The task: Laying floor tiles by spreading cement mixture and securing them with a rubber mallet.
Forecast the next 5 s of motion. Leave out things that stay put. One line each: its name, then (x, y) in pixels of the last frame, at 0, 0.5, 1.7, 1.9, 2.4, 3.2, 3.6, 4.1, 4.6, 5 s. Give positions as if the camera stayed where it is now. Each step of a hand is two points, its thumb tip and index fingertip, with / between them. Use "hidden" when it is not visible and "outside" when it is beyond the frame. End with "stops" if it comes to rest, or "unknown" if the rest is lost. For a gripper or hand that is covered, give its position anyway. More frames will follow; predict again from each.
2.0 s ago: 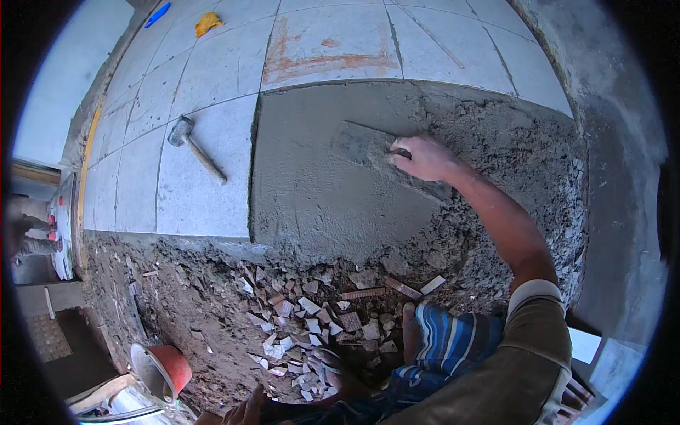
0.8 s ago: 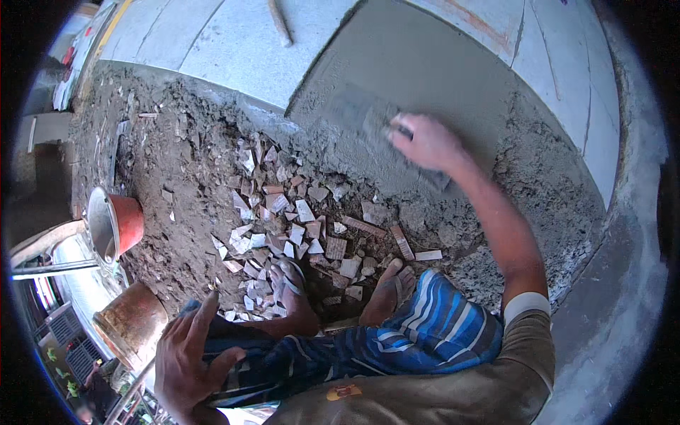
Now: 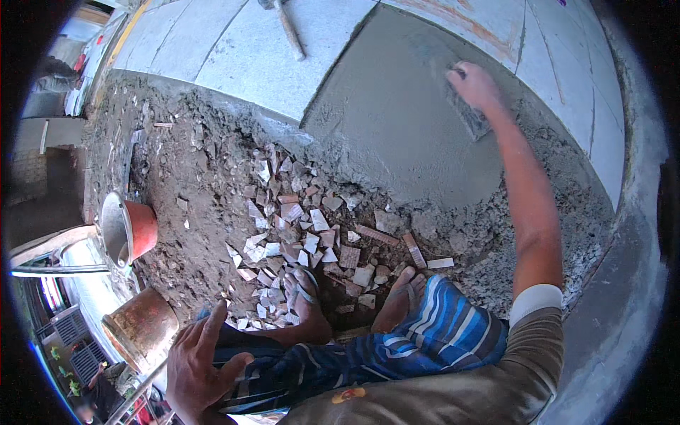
rectangular cement float: (459, 90) (362, 155) (477, 120) (436, 133) (485, 177) (507, 185) (462, 158) (447, 143) (474, 214) (427, 178)
left hand: (253, 364)/(219, 306) (256, 359)/(223, 300) (253, 352)/(225, 299) (260, 341)/(234, 283) (274, 335)/(268, 260) (254, 315)/(240, 249) (256, 311)/(240, 243) (258, 314)/(244, 250) (287, 353)/(265, 281) (277, 352)/(260, 289)
right hand: (449, 77)/(452, 71) (366, 161)/(374, 151) (475, 116)/(480, 113) (431, 119)/(439, 113) (485, 182)/(491, 176) (509, 196)/(516, 184) (463, 176)/(469, 166) (451, 142)/(454, 136) (473, 226)/(480, 213) (433, 177)/(436, 176)

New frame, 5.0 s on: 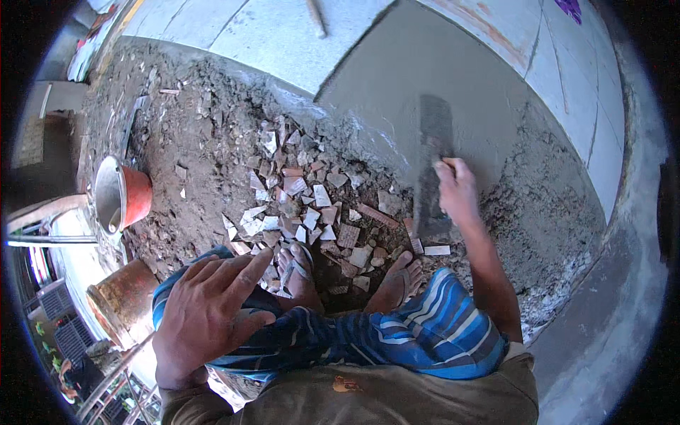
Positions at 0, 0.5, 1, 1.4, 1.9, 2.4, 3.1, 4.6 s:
rectangular cement float: (433, 165) (389, 141) (403, 120) (371, 133) (421, 124) (454, 104) (425, 124) (432, 91)
left hand: (278, 321)/(267, 251) (278, 343)/(267, 269) (284, 348)/(273, 274) (282, 341)/(280, 271) (277, 345)/(264, 270) (261, 332)/(250, 262) (257, 297)/(259, 229) (246, 319)/(236, 253)
right hand: (439, 163)/(442, 164) (388, 142)/(397, 136) (407, 124)/(414, 114) (375, 145)/(381, 132) (425, 130)/(431, 121) (457, 100)/(466, 95) (420, 132)/(425, 131) (434, 84)/(441, 84)

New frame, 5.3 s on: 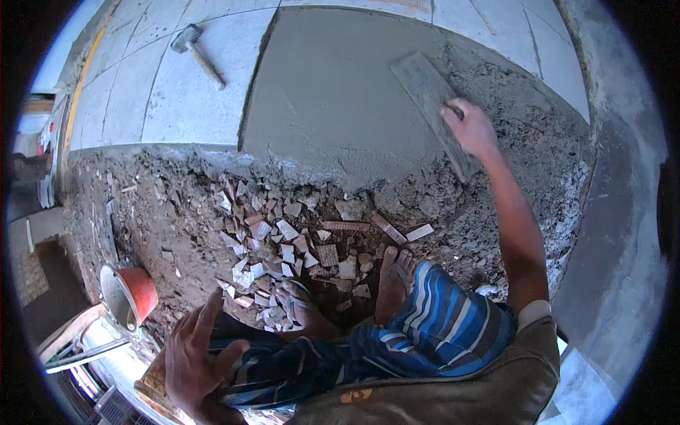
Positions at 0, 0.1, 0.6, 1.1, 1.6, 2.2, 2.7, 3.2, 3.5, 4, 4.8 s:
rectangular cement float: (439, 114) (417, 110) (458, 150) (329, 131) (474, 144) (325, 89) (472, 185) (404, 135) (518, 169) (521, 173) (508, 193)
left hand: (248, 348)/(214, 293) (246, 343)/(211, 290) (241, 341)/(210, 288) (250, 334)/(223, 274) (247, 340)/(217, 283) (273, 367)/(233, 304) (246, 348)/(217, 290) (243, 334)/(225, 277) (232, 315)/(214, 263) (270, 279)/(273, 222) (264, 301)/(265, 236)
right hand: (444, 112)/(449, 103) (417, 105)/(422, 98) (464, 159)/(469, 148) (327, 147)/(335, 136) (475, 143)/(480, 138) (322, 86)/(329, 74) (474, 195)/(477, 179) (405, 145)/(410, 132) (519, 176)/(524, 173) (523, 178)/(529, 177) (506, 208)/(514, 198)

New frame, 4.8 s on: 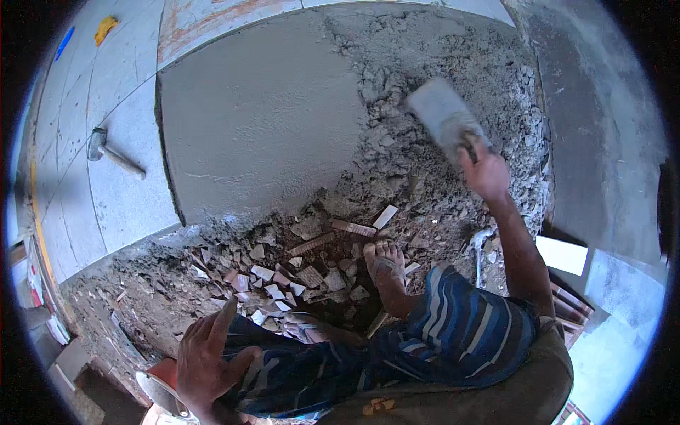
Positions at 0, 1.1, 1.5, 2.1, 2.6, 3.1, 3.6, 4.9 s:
rectangular cement float: (459, 136) (389, 192) (366, 189) (371, 177) (342, 202) (344, 203) (374, 113) (470, 147)
left hand: (260, 354)/(232, 300) (269, 371)/(226, 323) (267, 370)/(225, 322) (264, 378)/(223, 331) (261, 374)/(219, 329) (261, 368)/(221, 320) (264, 367)/(225, 322) (249, 307)/(250, 297)
right hand: (464, 152)/(468, 137) (398, 179)/(392, 180) (378, 194)/(381, 178) (386, 186)/(391, 168) (365, 203)/(364, 184) (363, 215)/(364, 199) (384, 97)/(384, 106) (428, 196)/(429, 177)

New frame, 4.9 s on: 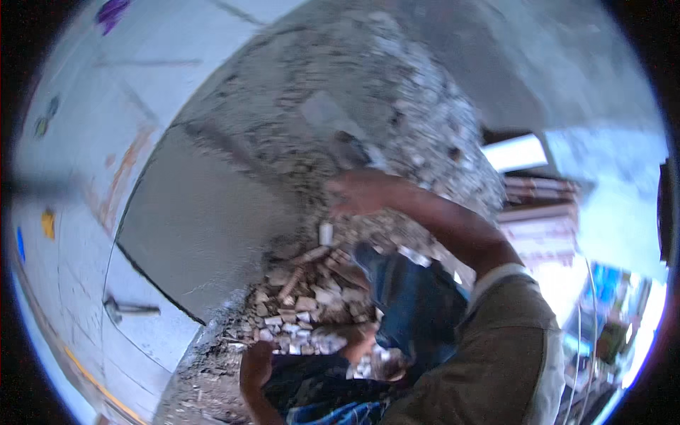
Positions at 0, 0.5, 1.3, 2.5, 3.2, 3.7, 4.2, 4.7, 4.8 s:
large gray floor tile with terracotta back: (538, 242) (538, 242) (523, 235) (378, 372) (328, 408) (326, 409) (329, 415) (333, 407) (335, 408)
left hand: (276, 351)/(273, 344) (333, 414)/(331, 317) outside outside outside/(351, 424) outside outside stops
right hand: (332, 215)/(330, 193) (458, 304)/(443, 292) (543, 244)/(558, 228) (419, 386)/(418, 377) outside outside outside/(272, 421) outside/(275, 423) outside

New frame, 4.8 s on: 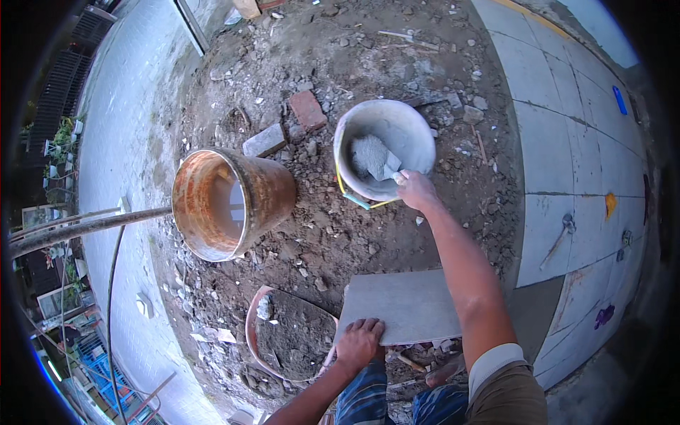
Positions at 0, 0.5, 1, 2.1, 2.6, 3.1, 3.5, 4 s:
large gray floor tile with terracotta back: (399, 308) (423, 308) (346, 299) (421, 273) (387, 250) (386, 258) (372, 248) (347, 225)
small trowel with pale handle: (387, 167) (474, 221) (502, 309) (533, 316) (551, 313) (544, 307) (537, 324) (539, 327)
left hand: (384, 341)/(382, 325) (377, 339)/(380, 324) (324, 319)/(321, 313) (408, 281)/(397, 271) (368, 259)/(355, 241) (380, 266)/(360, 249) (357, 251)/(339, 240) (319, 230)/(299, 203)
right hand: (400, 193)/(402, 181) (491, 258)/(493, 244) (501, 337)/(505, 325) (529, 332)/(530, 328) (545, 323)/(545, 320) (538, 322)/(538, 318) (530, 338)/(530, 334) (532, 342)/(533, 337)

